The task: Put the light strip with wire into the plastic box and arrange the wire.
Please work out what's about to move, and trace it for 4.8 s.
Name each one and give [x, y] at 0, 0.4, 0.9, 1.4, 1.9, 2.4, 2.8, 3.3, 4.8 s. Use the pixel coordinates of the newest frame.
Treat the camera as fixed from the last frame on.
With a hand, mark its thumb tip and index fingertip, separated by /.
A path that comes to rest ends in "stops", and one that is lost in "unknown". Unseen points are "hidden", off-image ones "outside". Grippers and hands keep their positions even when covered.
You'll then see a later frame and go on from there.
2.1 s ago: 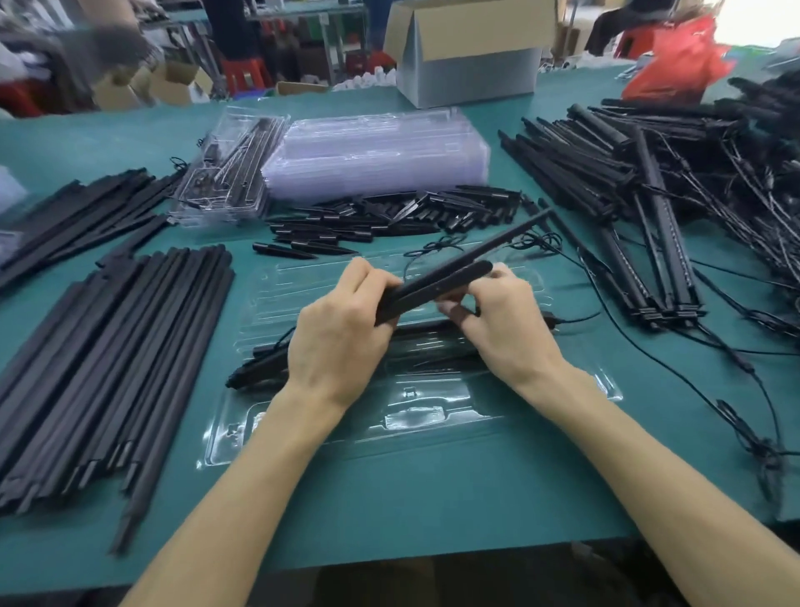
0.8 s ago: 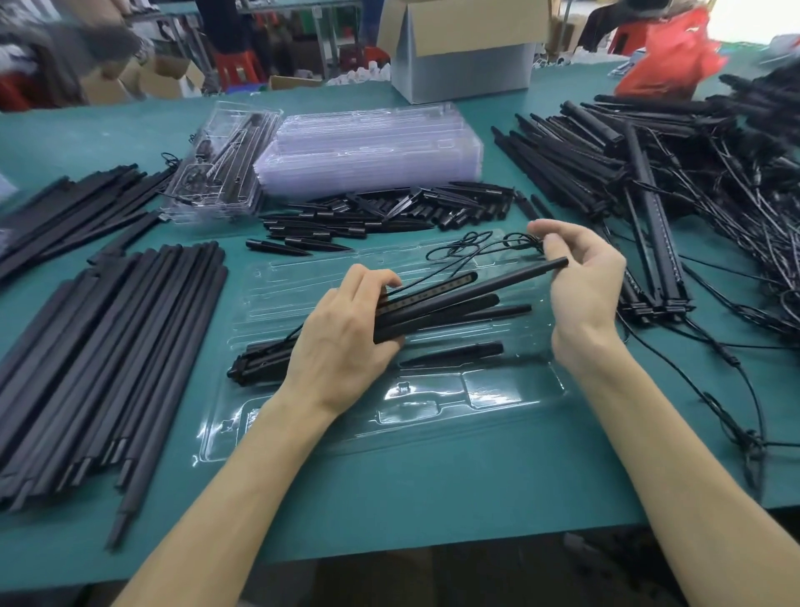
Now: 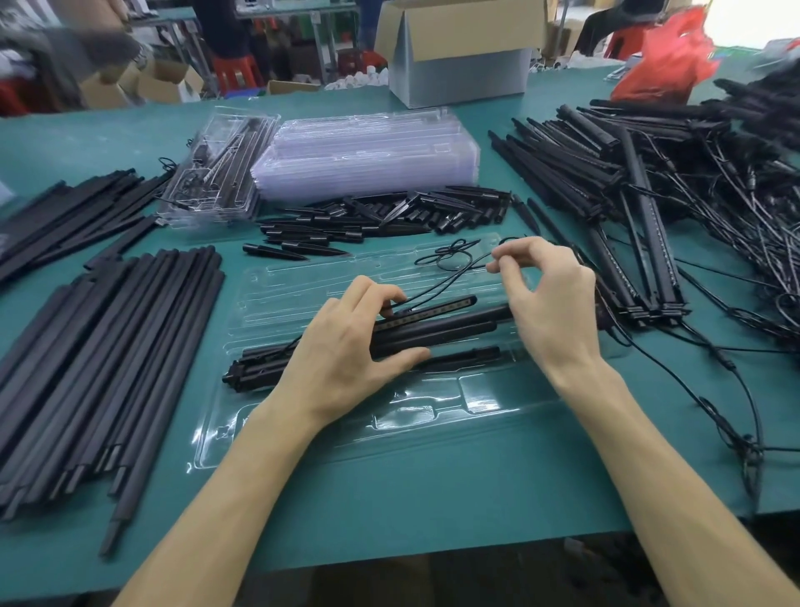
black folding LED light strip with USB cable: [381, 335] [380, 338] [378, 352] [374, 355] [373, 348] [373, 294] [365, 251] [400, 302] [402, 280]
left hand: [428, 352]/[406, 302] [414, 331]/[402, 304] [399, 320]/[396, 305] [429, 364]/[411, 342] [426, 347]/[407, 328] [392, 279]/[383, 273] [372, 222]/[377, 218] [414, 275]/[415, 296] [392, 287]/[403, 271]
right hand: [505, 260]/[491, 255] [502, 254]/[498, 248] [448, 291]/[452, 290] [432, 308]/[440, 316] [436, 300]/[447, 306] [465, 256]/[517, 210] [457, 265]/[489, 230] [444, 318]/[428, 260] [523, 231]/[532, 193]

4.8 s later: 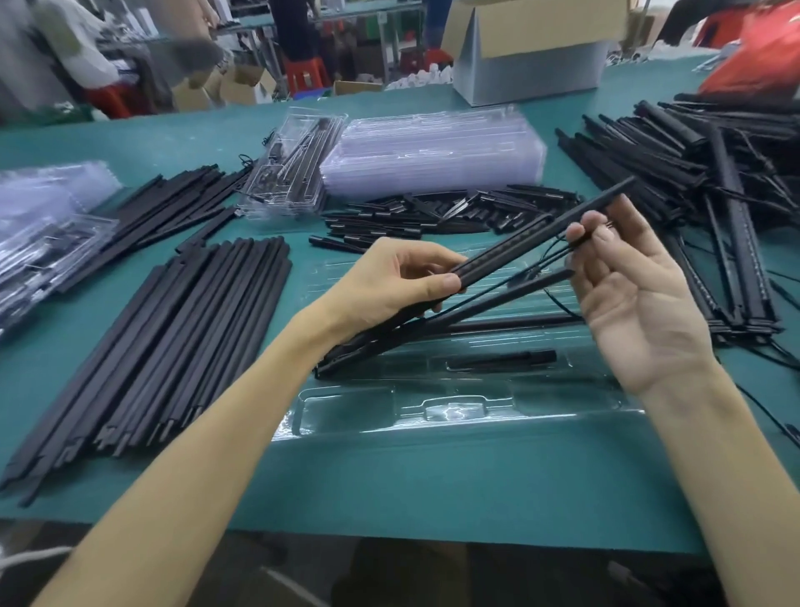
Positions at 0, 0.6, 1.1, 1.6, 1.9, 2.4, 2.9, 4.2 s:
black folding LED light strip with USB cable: [465, 278] [454, 304] [456, 338] [449, 342] [450, 343] [445, 327] [444, 326] [433, 324]
left hand: [454, 284]/[466, 270] [442, 341]/[455, 290] [462, 375]/[461, 326] [441, 348]/[447, 326] [445, 373]/[453, 327] [428, 339]/[441, 312] [435, 330]/[441, 321] [424, 324]/[426, 317]
right hand: [597, 235]/[609, 195] [581, 235]/[605, 216] [730, 247]/[699, 224] [594, 342]/[578, 326] [523, 363]/[519, 362] [558, 349]/[556, 347] [560, 352]/[569, 344] [605, 317]/[607, 309]

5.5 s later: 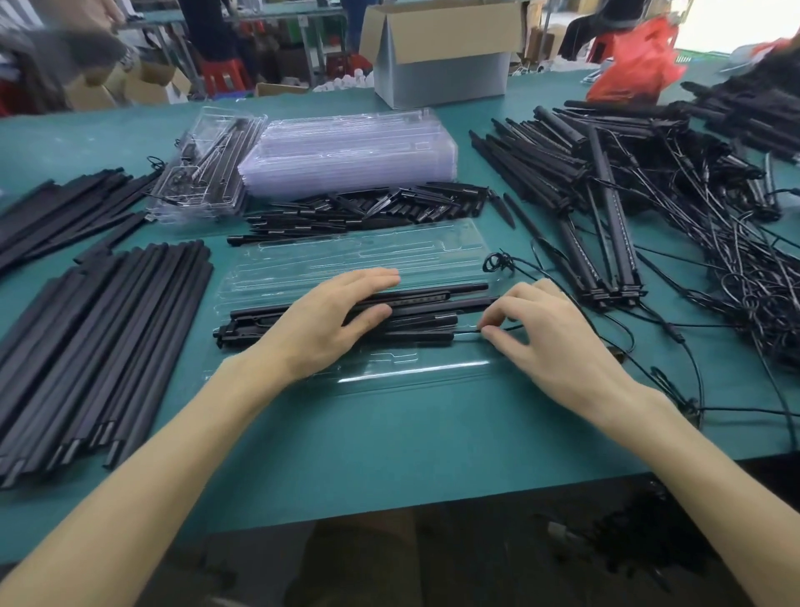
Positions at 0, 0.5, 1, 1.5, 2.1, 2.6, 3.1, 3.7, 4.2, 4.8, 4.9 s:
left hand: [385, 309]/[398, 276] [407, 313]/[422, 278] [409, 312]/[421, 280] [418, 304]/[424, 283] [417, 272]/[445, 279] [395, 312]/[414, 302] [414, 349]/[421, 325] [407, 334]/[418, 322] [402, 322]/[414, 313] [403, 338]/[413, 328] [402, 334]/[414, 324]
right hand: [487, 326]/[485, 328] [488, 326]/[484, 325] [501, 298]/[506, 308] [511, 370]/[526, 354] [413, 330]/[422, 322] [534, 306]/[529, 290] [551, 317]/[546, 324] [723, 101]/[705, 100] [377, 295]/[362, 292] [529, 327]/[501, 303] [510, 332]/[500, 306]

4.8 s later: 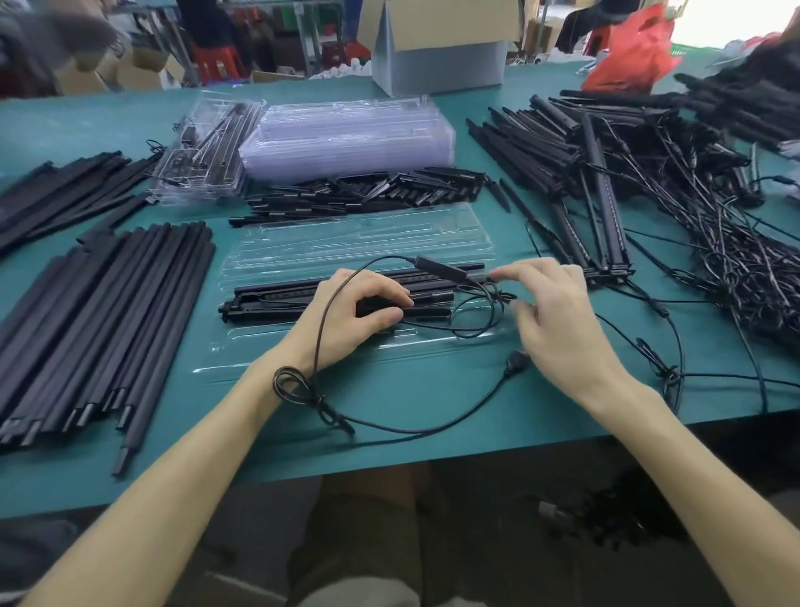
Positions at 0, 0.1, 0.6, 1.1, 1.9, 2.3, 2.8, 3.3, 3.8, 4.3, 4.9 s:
left hand: [400, 312]/[409, 303] [399, 308]/[410, 299] [286, 229]/[346, 249] [298, 232]/[340, 245] [285, 236]/[320, 235] [293, 241]/[329, 240] [312, 246]/[350, 257] [291, 272]/[314, 265] [352, 341]/[346, 326] [354, 347]/[345, 338] [371, 332]/[363, 320]
right hand: [519, 301]/[493, 278] [501, 306]/[492, 281] [539, 258]/[529, 254] [474, 263]/[471, 250] [512, 252]/[498, 260] [502, 273]/[484, 276] [380, 264]/[383, 246] [391, 290]/[376, 286] [363, 324]/[355, 317] [363, 330]/[368, 326] [386, 314]/[379, 308]

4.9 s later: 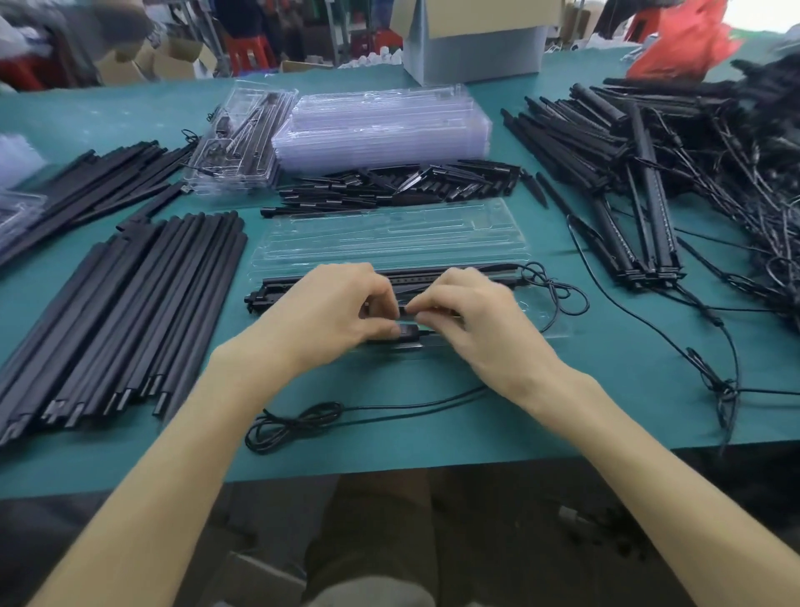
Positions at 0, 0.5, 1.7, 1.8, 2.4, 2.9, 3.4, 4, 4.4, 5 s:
left hand: [403, 328]/[395, 316] [459, 331]/[447, 278] [439, 312]/[453, 277] [440, 313]/[456, 278] [447, 316]/[469, 296] [460, 352]/[466, 298] [458, 327]/[466, 292] [447, 313]/[465, 296] [445, 303]/[466, 291] [461, 328]/[466, 295]
right hand: [419, 312]/[412, 305] [552, 272]/[548, 248] [565, 288]/[551, 272] [565, 290]/[552, 273] [538, 292]/[538, 306] [480, 286]/[492, 297] [495, 264]/[494, 276] [514, 280]/[511, 282] [494, 305]/[497, 299] [477, 355]/[481, 297]

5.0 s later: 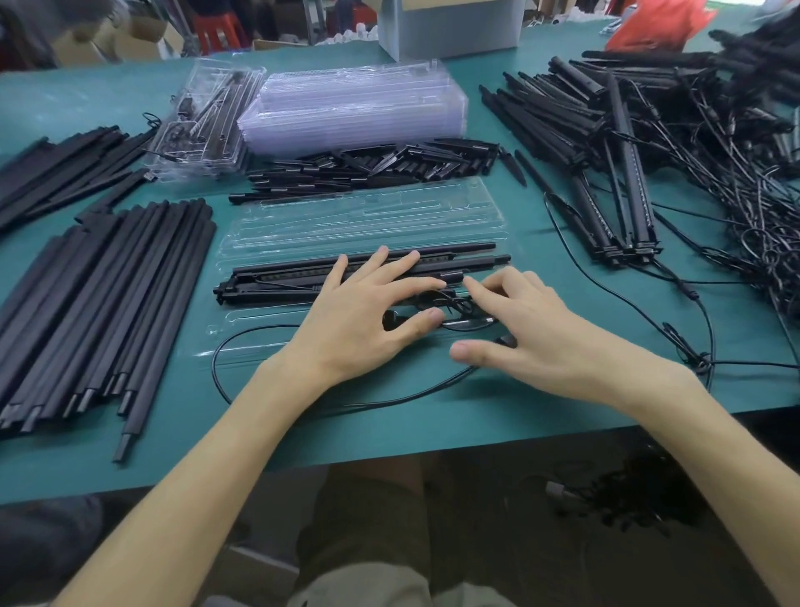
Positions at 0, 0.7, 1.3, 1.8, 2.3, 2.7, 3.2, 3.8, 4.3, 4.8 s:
left hand: [439, 313]/[444, 279] [418, 285]/[440, 283] [426, 289]/[440, 283] [432, 301]/[432, 279] [440, 309]/[430, 282] [444, 303]/[432, 285] [447, 292]/[431, 283] [453, 302]/[431, 283] [457, 300]/[428, 285] [423, 301]/[404, 278]
right hand: [454, 340]/[459, 280] [476, 290]/[456, 276] [474, 296]/[461, 286] [479, 294]/[477, 291] [476, 300]/[472, 282] [475, 313]/[469, 302] [476, 314]/[470, 305] [456, 297]/[464, 279] [416, 229]/[424, 256] [400, 252]/[413, 215]

